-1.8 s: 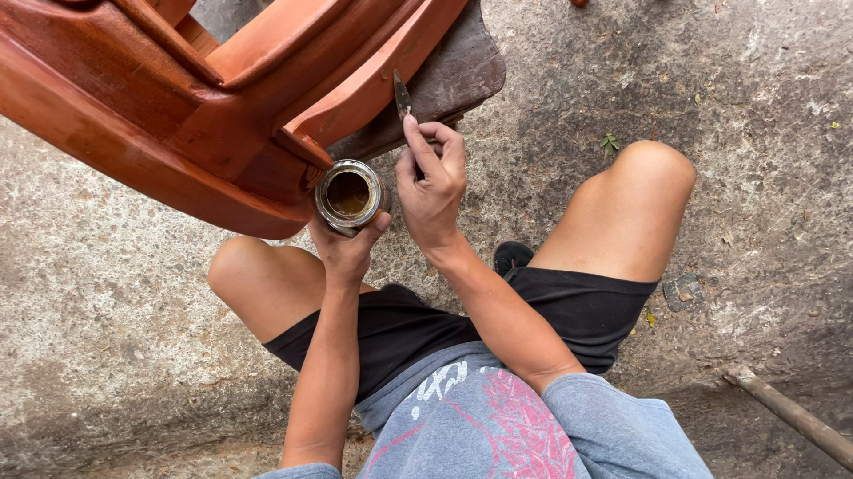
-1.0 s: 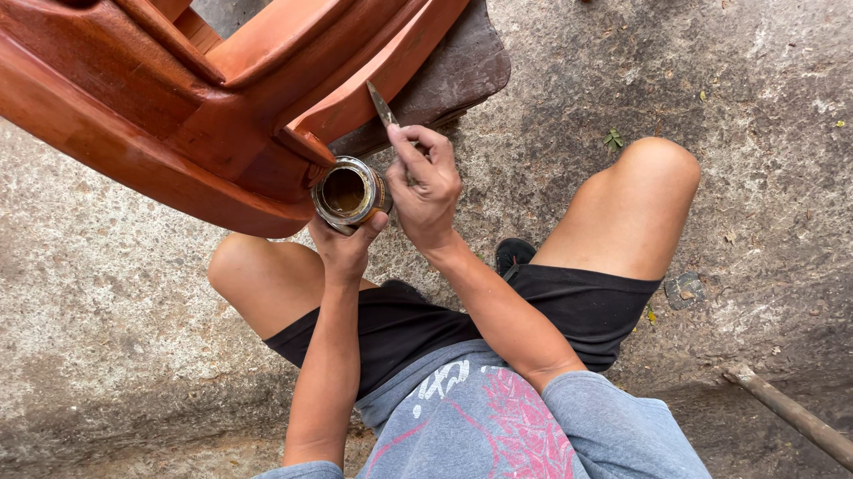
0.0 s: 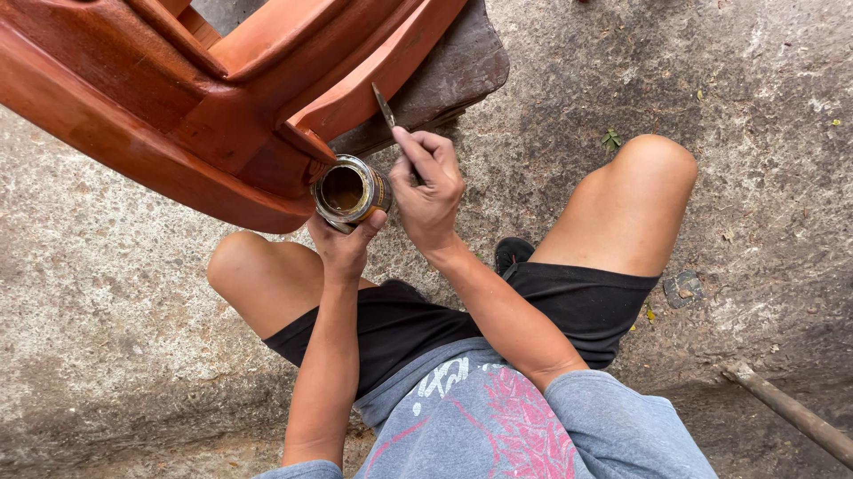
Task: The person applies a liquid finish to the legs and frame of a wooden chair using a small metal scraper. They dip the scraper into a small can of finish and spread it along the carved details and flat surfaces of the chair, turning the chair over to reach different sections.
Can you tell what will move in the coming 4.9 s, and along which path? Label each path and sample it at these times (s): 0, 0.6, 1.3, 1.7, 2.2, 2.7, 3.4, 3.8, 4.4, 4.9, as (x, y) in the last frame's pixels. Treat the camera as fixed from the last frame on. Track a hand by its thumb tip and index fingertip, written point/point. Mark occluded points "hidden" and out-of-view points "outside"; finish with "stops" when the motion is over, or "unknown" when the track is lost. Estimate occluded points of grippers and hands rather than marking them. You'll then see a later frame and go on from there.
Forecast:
small yellow-labelled can of finish: (349, 190) (349, 190) (342, 191) (343, 188) (354, 197) (406, 196) (439, 131) (447, 136) (442, 138) (427, 145)
small metal scraper knife: (391, 120) (382, 117) (416, 102) (389, 118) (390, 144) (475, 193) (523, 108) (490, 107) (481, 109) (483, 39)
round metal can lid: hidden hidden hidden hidden (335, 229) (383, 223) (417, 163) (422, 168) (419, 173) (405, 179)
left hand: (380, 215)/(341, 182) (377, 219)/(342, 185) (376, 217)/(350, 190) (374, 213)/(345, 185) (389, 222)/(351, 183) (432, 220)/(384, 171) (465, 161)/(417, 100) (465, 165)/(425, 101) (464, 167)/(418, 110) (460, 169)/(404, 124)
right hand: (399, 154)/(397, 124) (399, 147)/(391, 118) (422, 141)/(423, 108) (398, 153)/(396, 122) (409, 171)/(399, 144) (502, 215)/(477, 192) (560, 114)/(539, 93) (540, 111)/(499, 92) (523, 104)/(496, 92) (512, 40)/(494, 32)

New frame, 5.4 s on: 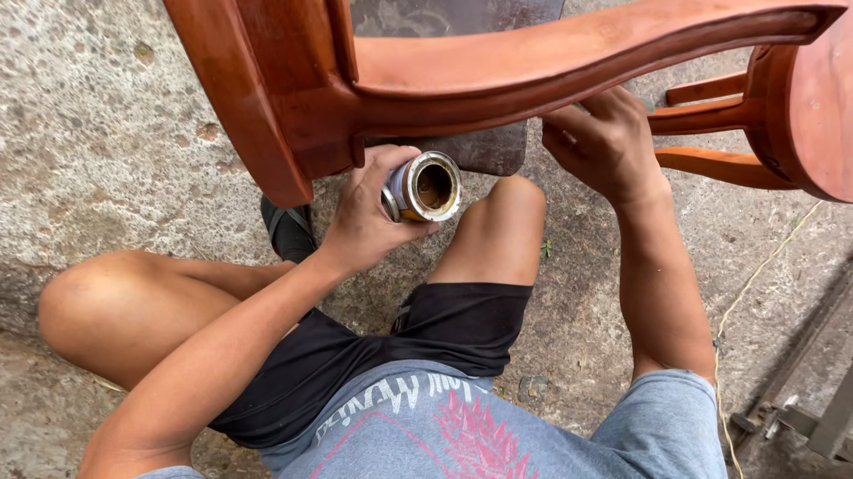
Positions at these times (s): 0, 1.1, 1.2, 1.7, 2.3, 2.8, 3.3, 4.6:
small yellow-labelled can of finish: (425, 188) (346, 310) (355, 328) (347, 348) (391, 260) (381, 251) (384, 256) (384, 258)
small metal scraper knife: hidden (572, 105) (579, 102) (574, 132) (493, 169) (488, 169) stops
carved reddish wooden stool: (393, 60) (389, 6) (404, 4) (380, 34) (368, 59) stops
left hand: (436, 226)/(415, 154) (368, 341)/(337, 267) (374, 348)/(343, 285) (361, 372)/(332, 315) (399, 299)/(384, 228) (395, 285)/(376, 221) (397, 289)/(381, 223) (397, 293)/(382, 227)
right hand: (556, 124)/(543, 110) (592, 77)/(599, 62) (603, 72)/(609, 56) (609, 95)/(617, 77) (490, 187)/(500, 171) (480, 192)/(494, 173) stops

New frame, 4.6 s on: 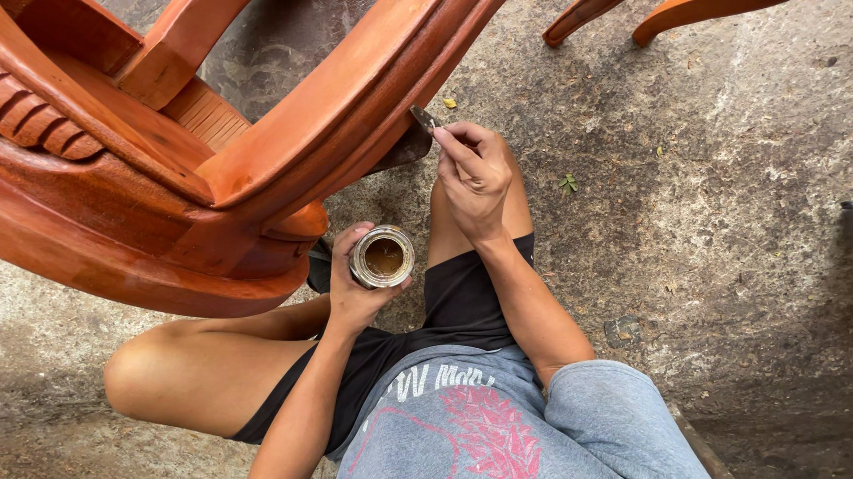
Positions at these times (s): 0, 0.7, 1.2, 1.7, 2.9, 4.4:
small yellow-labelled can of finish: (382, 257) (384, 254) (384, 253) (384, 251) (380, 248) (356, 239)
small metal scraper knife: (431, 125) (435, 118) (443, 105) (451, 93) (435, 101) (447, 209)
left hand: (411, 283)/(365, 231) (411, 280)/(366, 229) (412, 277)/(368, 225) (410, 276)/(367, 227) (408, 272)/(364, 222) (378, 264)/(329, 214)
right hand: (441, 152)/(436, 130) (449, 148)/(444, 126) (458, 144)/(450, 121) (453, 128)/(453, 102) (449, 137)/(443, 108) (476, 221)/(450, 203)

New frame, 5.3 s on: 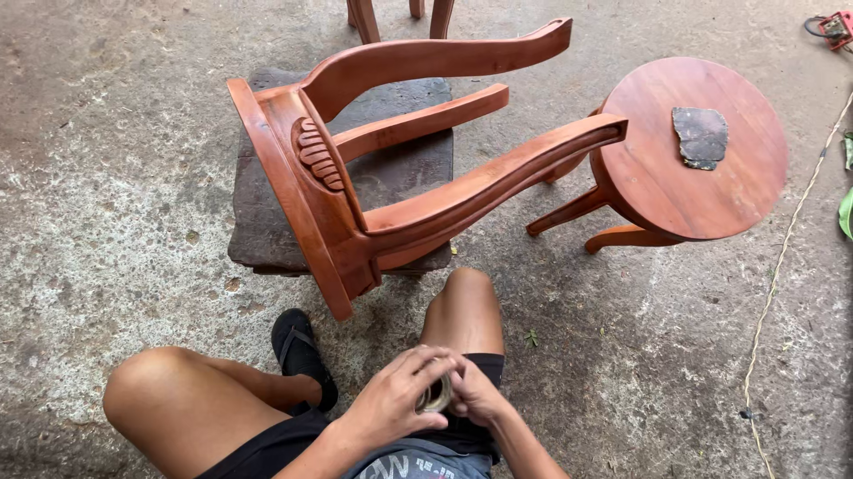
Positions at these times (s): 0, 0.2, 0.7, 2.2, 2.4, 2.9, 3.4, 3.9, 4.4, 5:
small yellow-labelled can of finish: (435, 390) (426, 368) (444, 370) (523, 147) (507, 202) (551, 160) (504, 161) (497, 162) (503, 129) (490, 112)
small metal scraper knife: (453, 357) (449, 360) (491, 364) (564, 186) (561, 201) (603, 146) (552, 146) (544, 143) (543, 140) (533, 119)
carved reddish wooden stool: (373, 153) (373, 153) (373, 153) (373, 153) (373, 153) (433, 152) (438, 181) (445, 198) (523, 215) (523, 215)
round metal can lid: hidden hidden (443, 381) (517, 151) (504, 208) (546, 167) (498, 170) (492, 170) (505, 132) (470, 90)
left hand: (440, 431)/(451, 361) (435, 422)/(443, 359) (457, 418)/(474, 372) (533, 137)/(537, 74) (486, 82)/(467, 37) (423, 90)/(420, 141) (429, 107)/(423, 147) (435, 97)/(420, 117) (513, 123)/(499, 65) (496, 114)/(460, 58)
right hand: (455, 376)/(429, 357) (430, 376)/(418, 357) (446, 385)/(436, 342) (523, 164)/(521, 200) (513, 184)/(520, 213) (554, 151)/(566, 161) (513, 157)/(528, 159) (496, 151)/(517, 163) (526, 115)/(521, 179) (521, 87)/(497, 166)

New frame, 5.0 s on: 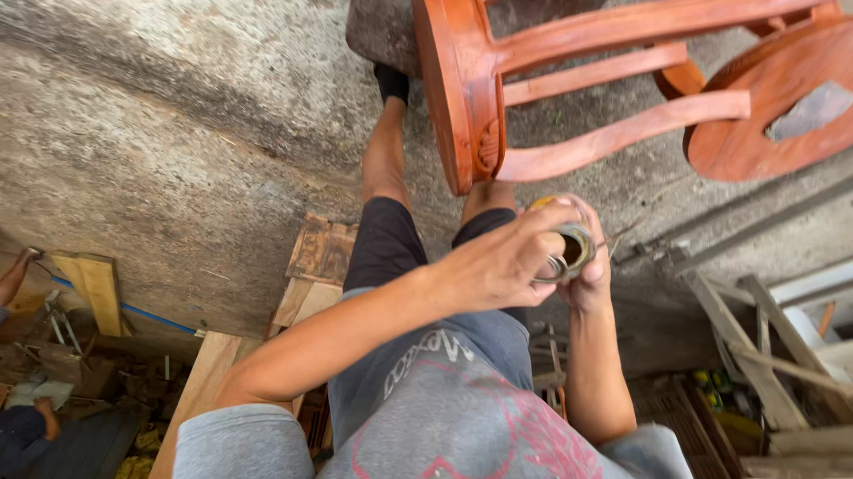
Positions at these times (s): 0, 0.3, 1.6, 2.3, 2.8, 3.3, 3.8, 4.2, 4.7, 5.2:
small yellow-labelled can of finish: (565, 243) (528, 256) (553, 227) (540, 221) stops
small metal scraper knife: (600, 245) hidden (591, 256) (600, 186) (599, 187) (602, 186) (609, 192) (607, 205) stops
round metal can lid: (549, 266) (497, 270) (521, 235) (512, 230) stops
left hand: (551, 290)/(564, 247) (523, 307)/(533, 229) (540, 256)/(561, 199) (535, 248)/(549, 193) stops
right hand: (595, 269)/(561, 197) (564, 274)/(520, 206) (605, 276)/(617, 257) (598, 203)/(608, 191) (597, 206)/(606, 194) (597, 207)/(608, 194) (599, 211)/(615, 199) (593, 225)/(613, 212) stops

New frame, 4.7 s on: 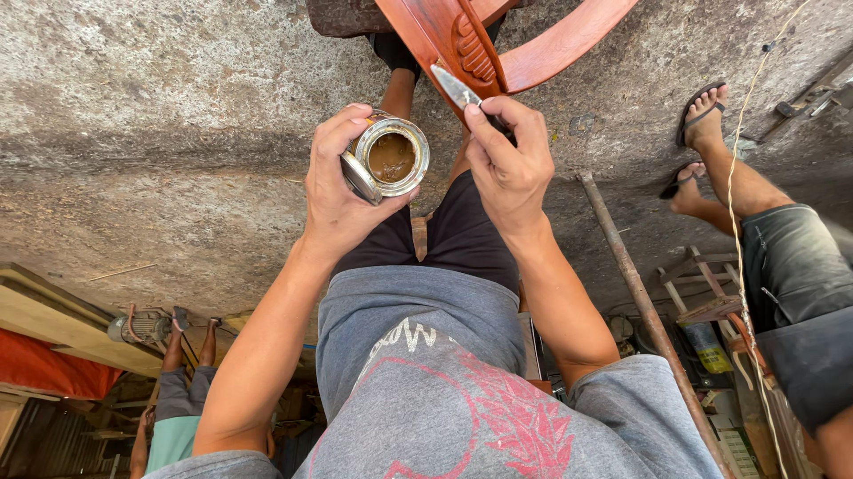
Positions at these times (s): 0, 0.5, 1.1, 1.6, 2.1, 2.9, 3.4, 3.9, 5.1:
small yellow-labelled can of finish: (389, 156) (388, 156) (387, 155) (387, 154) (385, 153) (387, 149) (387, 145) (388, 147) (372, 162)
small metal scraper knife: (469, 100) (463, 96) (466, 104) (469, 94) (474, 94) (488, 88) (476, 99) (487, 100) (422, 183)
round metal can lid: (360, 178) (359, 178) (357, 178) (358, 176) (355, 176) (359, 173) (359, 169) (360, 170) (345, 187)
left hand: (418, 185)/(362, 122) (415, 185)/(361, 122) (415, 185)/(359, 122) (413, 184)/(359, 121) (414, 183)/(356, 120) (412, 178)/(358, 118) (412, 174)/(359, 113) (413, 174)/(360, 113) (396, 191)/(342, 131)
right hand: (477, 129)/(469, 103) (471, 123)/(469, 99) (479, 133)/(473, 110) (473, 130)/(468, 102) (477, 132)/(472, 104) (497, 130)/(487, 96) (483, 137)/(476, 103) (505, 132)/(498, 103) (457, 197)/(444, 174)

